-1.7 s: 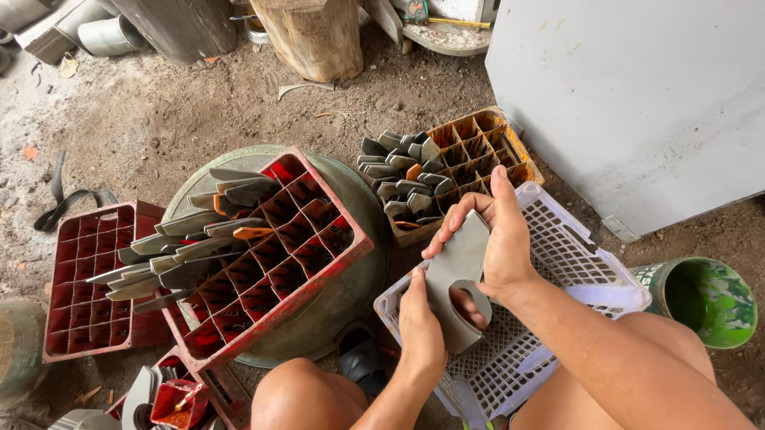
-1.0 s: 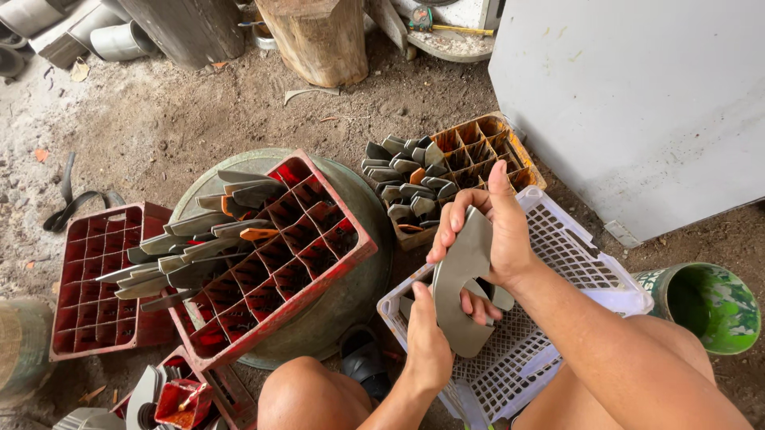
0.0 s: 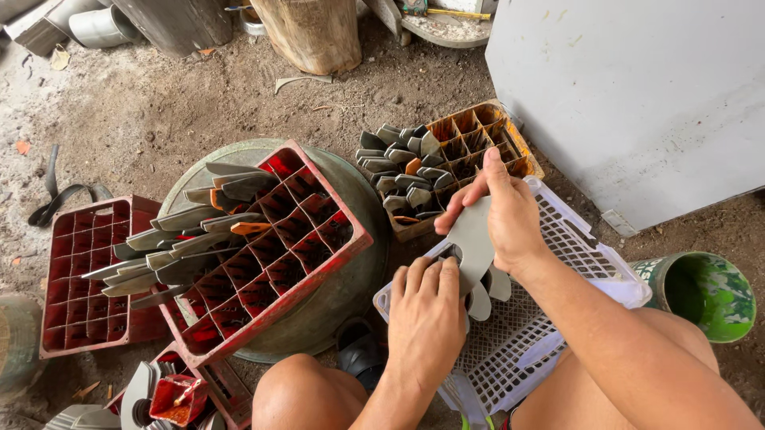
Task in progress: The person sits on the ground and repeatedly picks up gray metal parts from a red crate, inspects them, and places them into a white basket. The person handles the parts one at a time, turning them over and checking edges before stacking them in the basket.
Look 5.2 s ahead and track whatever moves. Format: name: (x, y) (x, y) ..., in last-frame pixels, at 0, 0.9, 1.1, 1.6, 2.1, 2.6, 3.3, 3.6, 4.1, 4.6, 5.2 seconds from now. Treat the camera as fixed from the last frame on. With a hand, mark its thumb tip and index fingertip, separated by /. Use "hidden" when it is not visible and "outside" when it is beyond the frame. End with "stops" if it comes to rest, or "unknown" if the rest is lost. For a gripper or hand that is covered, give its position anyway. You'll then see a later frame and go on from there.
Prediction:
stack of gray notched plates: (469, 247) (443, 272) (449, 280) (442, 270) (439, 290) (441, 268) (455, 265) (417, 252) (443, 274) (429, 275) (426, 272)
left hand: (457, 295)/(450, 259) (465, 291)/(468, 287) (466, 289)/(468, 275) (457, 283)/(456, 265) (461, 298)/(464, 280) (458, 289)/(447, 264) (421, 239)/(457, 283) (380, 237)/(430, 234) (368, 267)/(354, 263) (355, 279)/(335, 273) (362, 290)/(340, 288)
right hand: (497, 153)/(476, 202) (476, 283)/(443, 197) (445, 287)/(429, 194) (452, 279)/(422, 207) (436, 286)/(428, 256) (438, 256)/(426, 243) (460, 194)/(447, 217) (411, 273)/(406, 240) (451, 288)/(453, 265) (440, 284)/(440, 269) (436, 283)/(439, 266)

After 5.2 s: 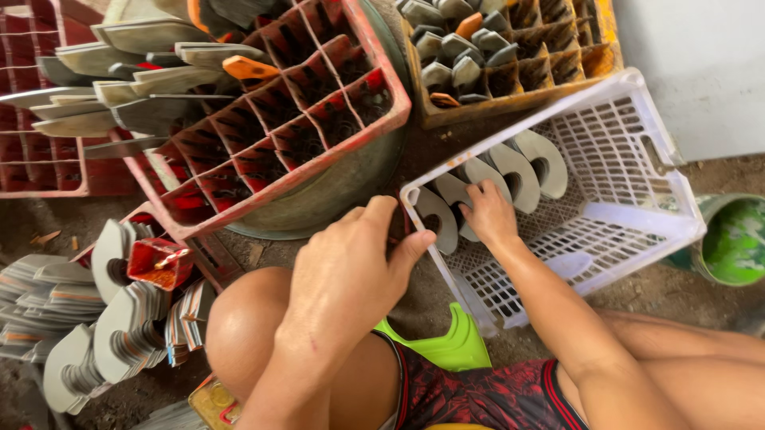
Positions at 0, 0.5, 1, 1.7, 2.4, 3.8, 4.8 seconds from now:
stack of dark gray notched plates: (245, 8) (245, 8) outside outside outside (495, 100) (669, 268)
left hand: (427, 237)/(387, 226) (454, 293)/(411, 264) (463, 232)/(417, 207) (477, 228)/(431, 196) outside (465, 166)/(438, 124) (604, 275)/(583, 258)
right hand: (462, 210)/(470, 190) (406, 131)/(407, 123) outside outside outside (563, 112)/outside (616, 260)/(662, 137)

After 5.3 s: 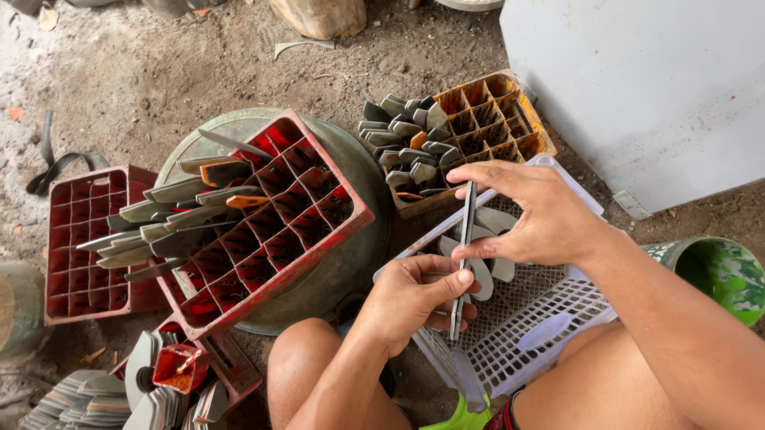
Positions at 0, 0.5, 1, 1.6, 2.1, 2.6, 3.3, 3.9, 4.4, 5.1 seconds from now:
stack of dark gray notched plates: (463, 260) (454, 259) (460, 254) (464, 256) (456, 250) (458, 248) (458, 229) (470, 224) (477, 234) (482, 246)
left hand: (466, 272)/(469, 275) (460, 260)/(461, 258) (466, 265)/(458, 268) (469, 270)/(477, 275) (455, 257)/(477, 262) (459, 262)/(480, 263) (459, 254)/(459, 235) (462, 261)/(474, 255) (458, 242)/(494, 260) (467, 240)/(480, 276)
right hand: (461, 258)/(449, 175) (461, 271)/(443, 171) (462, 238)/(446, 184) (461, 243)/(448, 166) (455, 239)/(448, 161) (454, 240)/(454, 166) (476, 209)/(454, 170) (478, 176)/(473, 141) (471, 176)/(474, 148) (519, 125)/(490, 195)

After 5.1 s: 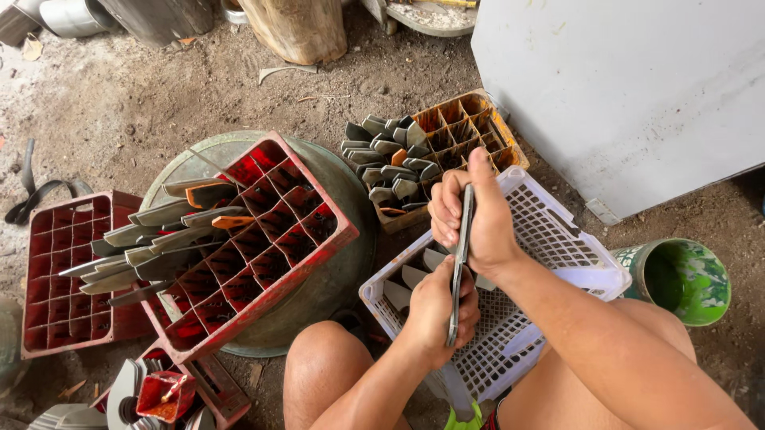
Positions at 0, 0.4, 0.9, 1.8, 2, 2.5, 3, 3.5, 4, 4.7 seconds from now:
stack of dark gray notched plates: (460, 263) (463, 269) (354, 265) (264, 255) (264, 257) (307, 248) (406, 244) (439, 257) (437, 264) (444, 272)
single gray notched plate: (216, 168) (216, 168) (216, 168) (193, 161) (193, 127) (428, 128) (461, 239) (448, 256) (444, 263) (450, 271)
left hand: (449, 257)/(462, 292) (453, 262)/(473, 296) (357, 286)/(349, 259) (263, 266)/(267, 238) (255, 259)/(262, 235) (305, 245)/(310, 218) (409, 247)/(416, 229) (445, 253)/(445, 240) (446, 260)/(445, 245) (450, 274)/(453, 262)
right hand: (484, 149)/(463, 214) (475, 163)/(462, 233) (335, 161)/(337, 197) (210, 154)/(216, 150) (214, 108)/(205, 101) (427, 129)/(426, 96) (463, 242)/(458, 178) (447, 258)/(443, 186) (446, 262)/(440, 212) (450, 266)/(439, 183)

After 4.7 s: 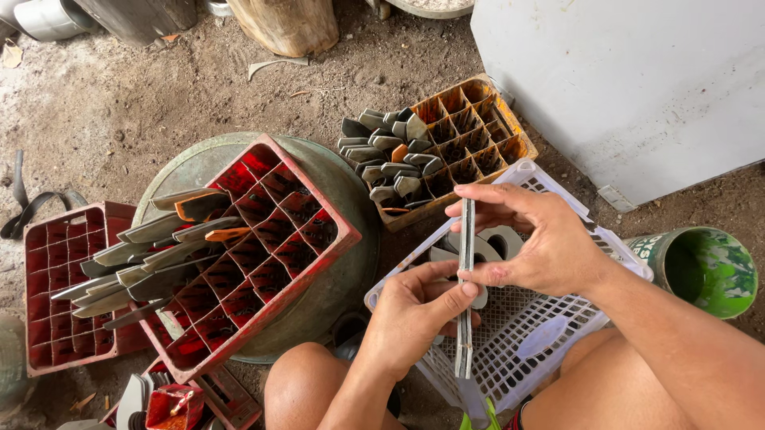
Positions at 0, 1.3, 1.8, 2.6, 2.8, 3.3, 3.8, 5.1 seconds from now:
stack of dark gray notched plates: (463, 284) (477, 277) (486, 255) (498, 234) (502, 245) (493, 256) (491, 254) (498, 273)
single gray notched plate: (470, 284) (484, 277) (498, 257) (522, 242) (523, 253) (506, 263) (502, 261) (511, 279)
left hand: (469, 286)/(469, 270) (489, 303)/(493, 299) (499, 294)/(500, 295) (498, 252)/(497, 232) (524, 258)/(522, 270) (515, 279)/(514, 297) (510, 267)/(511, 280) (482, 238)/(501, 290)
right hand: (469, 279)/(456, 190) (471, 279)/(462, 194) (508, 135)/(492, 196) (553, 123)/(507, 198) (542, 154)/(509, 217) (550, 162)/(498, 231) (518, 140)/(495, 206) (559, 117)/(513, 207)

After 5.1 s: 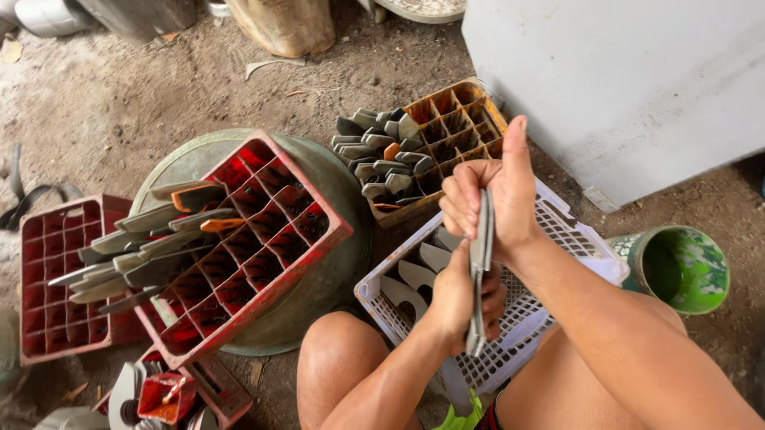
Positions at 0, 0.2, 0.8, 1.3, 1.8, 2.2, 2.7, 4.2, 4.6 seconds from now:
stack of dark gray notched plates: (478, 269) (485, 272) (471, 258) (377, 241) (400, 284) (394, 286) (393, 282) (398, 278) (402, 279)
single gray notched plate: (484, 269) (491, 271) (473, 260) (382, 241) (400, 284) (394, 286) (393, 282) (398, 278) (402, 279)
left hand: (465, 237)/(482, 286) (465, 245)/(490, 291) (468, 272)/(477, 265) (340, 230)/(396, 253) (346, 265)/(331, 259) (344, 277)/(332, 268) (349, 283)/(331, 283) (359, 291)/(338, 277) (365, 293)/(343, 292)
right hand: (533, 121)/(492, 205) (500, 140)/(495, 217) (518, 129)/(501, 214) (378, 254)/(381, 232) (409, 288)/(415, 273) (403, 292)/(404, 276) (404, 287)/(403, 273) (409, 292)/(419, 282) (409, 292)/(422, 283)

